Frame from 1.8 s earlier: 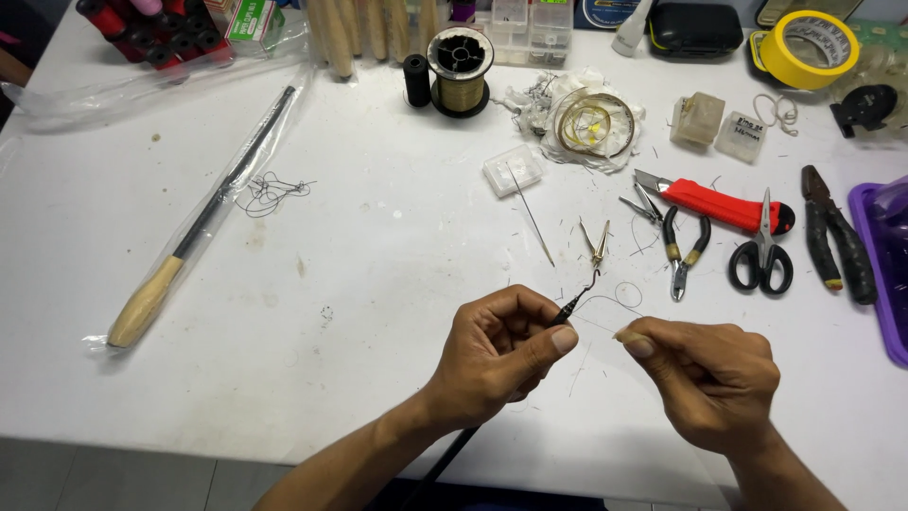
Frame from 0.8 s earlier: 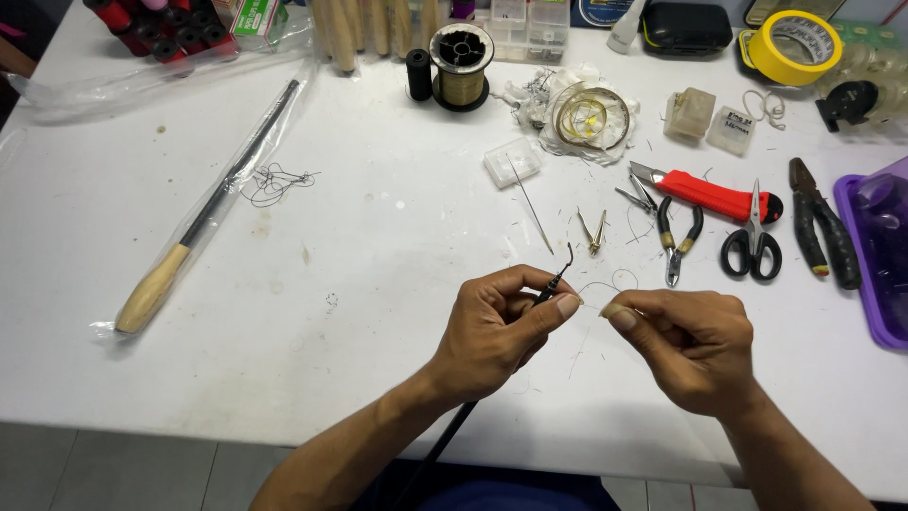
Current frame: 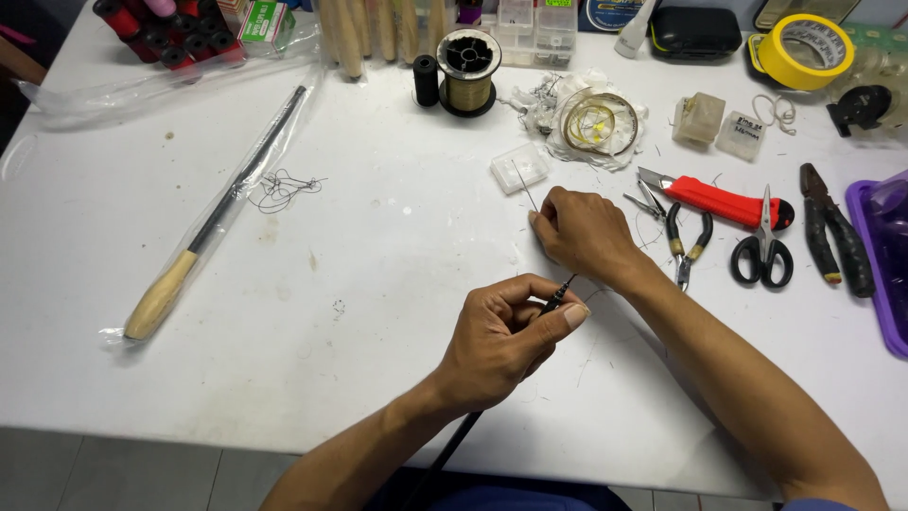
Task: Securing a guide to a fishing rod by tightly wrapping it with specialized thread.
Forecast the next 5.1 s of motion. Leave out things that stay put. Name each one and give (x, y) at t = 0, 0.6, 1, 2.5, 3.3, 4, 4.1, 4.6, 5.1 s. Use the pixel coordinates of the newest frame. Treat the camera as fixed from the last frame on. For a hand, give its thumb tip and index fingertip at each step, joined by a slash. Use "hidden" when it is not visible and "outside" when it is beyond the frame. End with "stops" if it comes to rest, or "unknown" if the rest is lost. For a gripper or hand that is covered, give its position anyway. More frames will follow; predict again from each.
long thin metal needle: (535, 207) (573, 178) (573, 178) (647, 356) (657, 355) (616, 190) (596, 183) (574, 177) (580, 176)
right hand: (538, 216)/(548, 222) (579, 181)/(583, 186) (580, 178)/(579, 182) (666, 358)/(681, 361) (677, 356)/(693, 359) (619, 189)/(626, 196) (596, 183)/(605, 190) (575, 177)/(582, 183) (581, 176)/(588, 182)

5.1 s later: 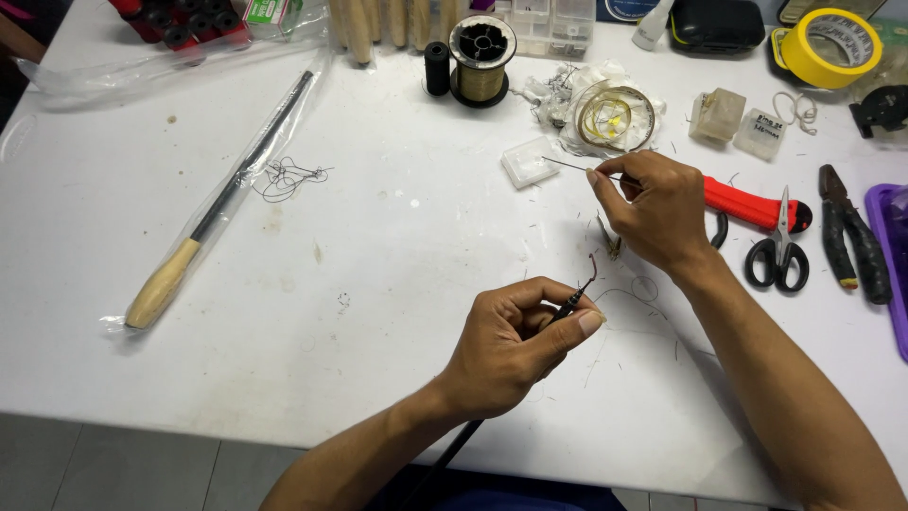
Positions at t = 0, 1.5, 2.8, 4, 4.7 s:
long thin metal needle: (593, 172) (714, 258) (681, 361) (650, 208) (543, 200)
left hand: (594, 320)/(590, 325) (577, 308)/(595, 292) (583, 323)/(580, 275) (576, 330)/(587, 285) (590, 332)/(585, 337)
right hand: (593, 172)/(601, 179) (720, 260)/(729, 264) (691, 363)/(705, 367) (648, 223)/(649, 232) (545, 210)/(566, 223)

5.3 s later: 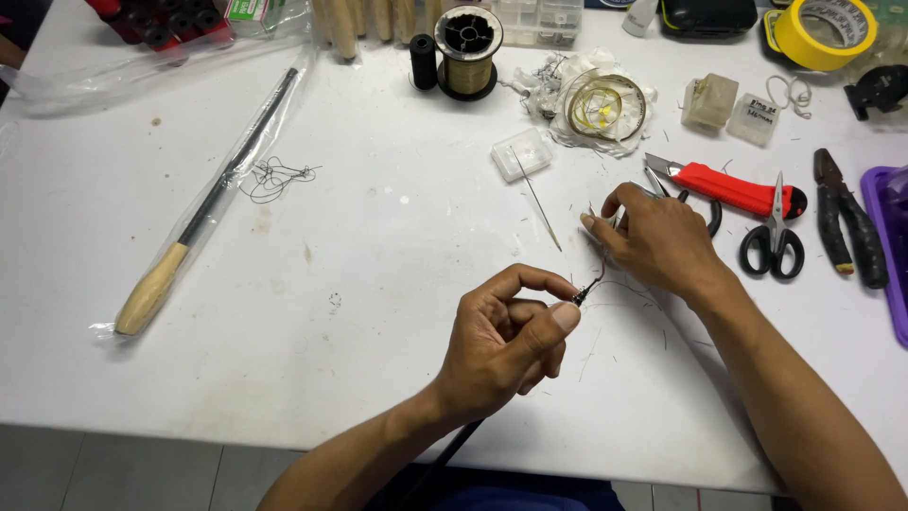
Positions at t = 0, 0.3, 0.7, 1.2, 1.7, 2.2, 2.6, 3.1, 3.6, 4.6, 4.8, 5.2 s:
metal nail clipper: (604, 227) (613, 232) (661, 298) (646, 331) (634, 341) (635, 346) (634, 345) (670, 261) (635, 232) (635, 240) stops
left hand: (571, 312)/(574, 305) (571, 310)/(576, 301) (576, 312)/(580, 300) (594, 336)/(594, 329) (596, 342)/(596, 338) (596, 346)/(594, 347) (596, 346)/(596, 344) (597, 339)/(598, 340) (590, 335)/(595, 329) (570, 322)/(570, 305) (579, 323)/(562, 313) (579, 323)/(560, 312)
right hand: (587, 219)/(611, 219) (610, 232)/(624, 245) (667, 301)/(669, 301) (643, 370)/(713, 341) (632, 381)/(703, 359) (635, 379)/(699, 360) (633, 376)/(701, 360) (664, 283)/(722, 251) (630, 233)/(648, 198) (631, 338)/(620, 338) (613, 337)/(600, 335) (610, 338)/(606, 342)

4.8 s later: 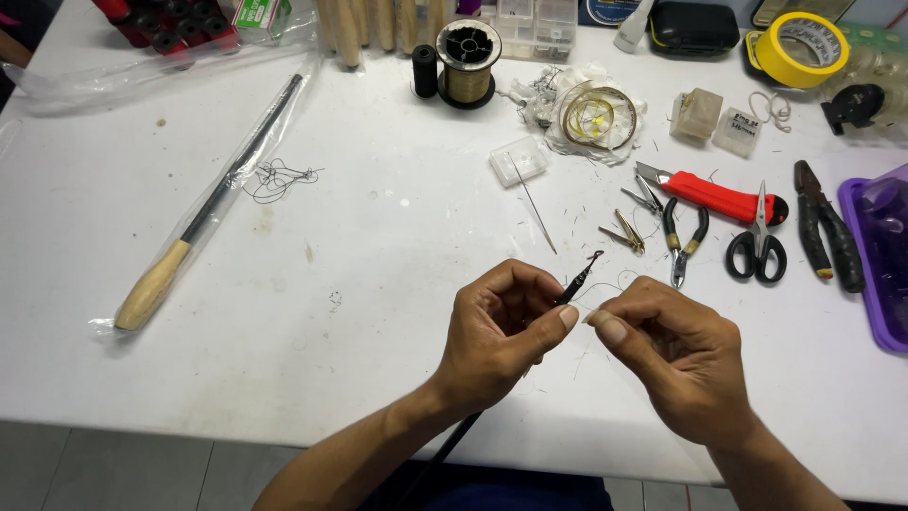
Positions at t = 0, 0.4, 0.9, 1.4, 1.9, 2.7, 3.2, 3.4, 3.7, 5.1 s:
metal nail clipper: (626, 234) (626, 234) (626, 234) (626, 234) (616, 230) (665, 295) (645, 318) (635, 313) (630, 312) (653, 307)
thin strand of wrapping thread: (586, 312) (586, 317) (580, 317) (586, 377) stops
left hand: (574, 313)/(558, 304) (574, 313)/(556, 303) (569, 312)/(548, 296) (565, 310)/(557, 289) (570, 309)/(559, 296) (563, 306)/(581, 301) stops
right hand: (606, 327)/(594, 326) (603, 328)/(599, 332) (597, 322)/(590, 334) (587, 296)/(587, 271) (616, 238)/(628, 233) (653, 316)/(713, 253) (627, 361)/(705, 331) (619, 361)/(688, 332) (617, 363)/(683, 337) (638, 348)/(725, 329)

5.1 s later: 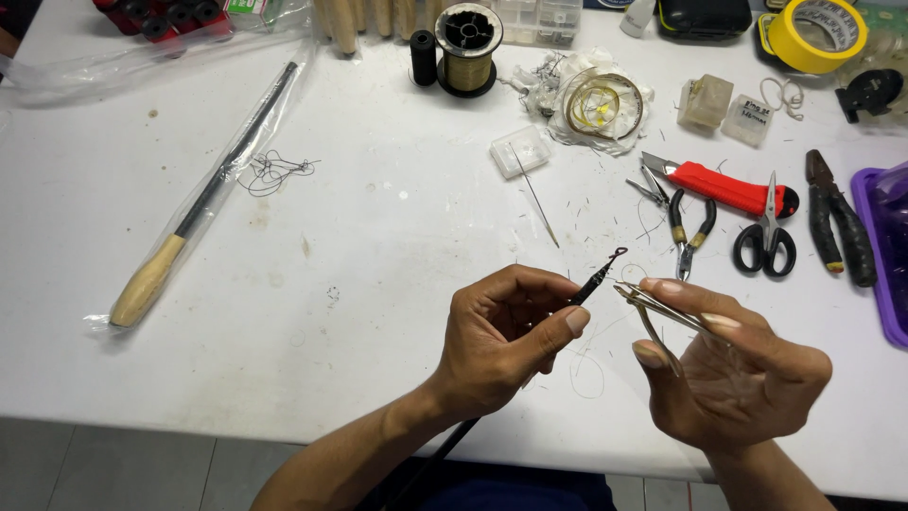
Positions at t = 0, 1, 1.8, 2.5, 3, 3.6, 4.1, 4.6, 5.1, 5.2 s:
black telescopic fishing rod: (467, 426) (467, 426) (470, 429) (470, 429) (473, 425) (510, 389) (614, 322) (676, 308) (667, 312) (658, 307)
metal nail clipper: (658, 312) hidden hidden hidden hidden hidden (627, 240) stops
left hand: (583, 317)/(578, 299) (580, 314)/(580, 296) (581, 319)/(586, 304) (583, 321)/(586, 306) (554, 300)/(562, 277) (554, 290)/(569, 279) (575, 290)/(606, 335) (624, 364)/(602, 380) (605, 380)/(599, 389) (603, 369)/(600, 376)
right hand: (641, 349)/(733, 331) (639, 253)/(611, 240) (600, 282)/(599, 283) (621, 272)/(596, 272) (581, 313)/(580, 279) (640, 242)/(631, 252) (841, 110)/(808, 136) outside outside outside/(870, 125)

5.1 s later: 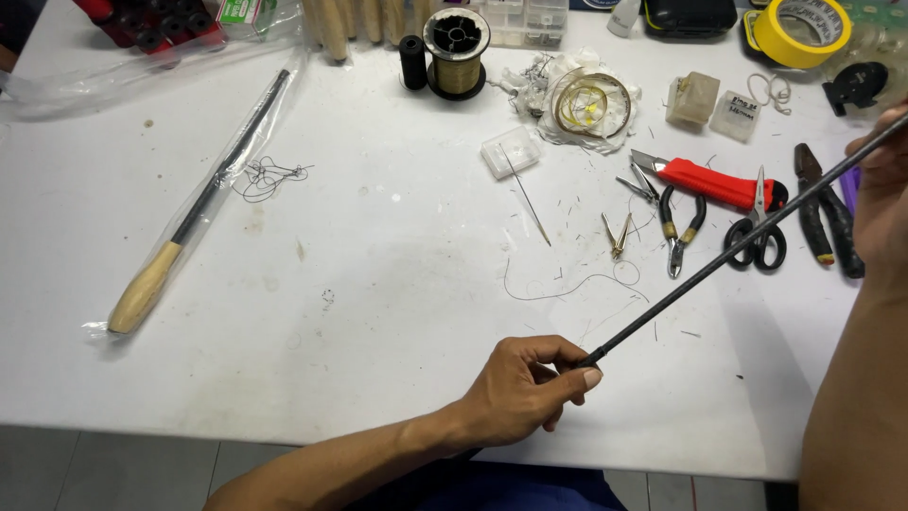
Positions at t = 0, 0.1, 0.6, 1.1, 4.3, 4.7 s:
black telescopic fishing rod: (660, 307) (650, 301) (465, 398) (461, 401) (481, 381) (483, 377)
left hand: (597, 375)/(592, 384) (596, 363)/(593, 371) (547, 290)/(554, 290) (540, 291)/(550, 296) unknown
right hand: outside/(897, 110) (895, 101)/(853, 117) (552, 256)/(545, 255) (541, 263)/(533, 272) (556, 260)/(576, 282) (563, 253)/(576, 273)

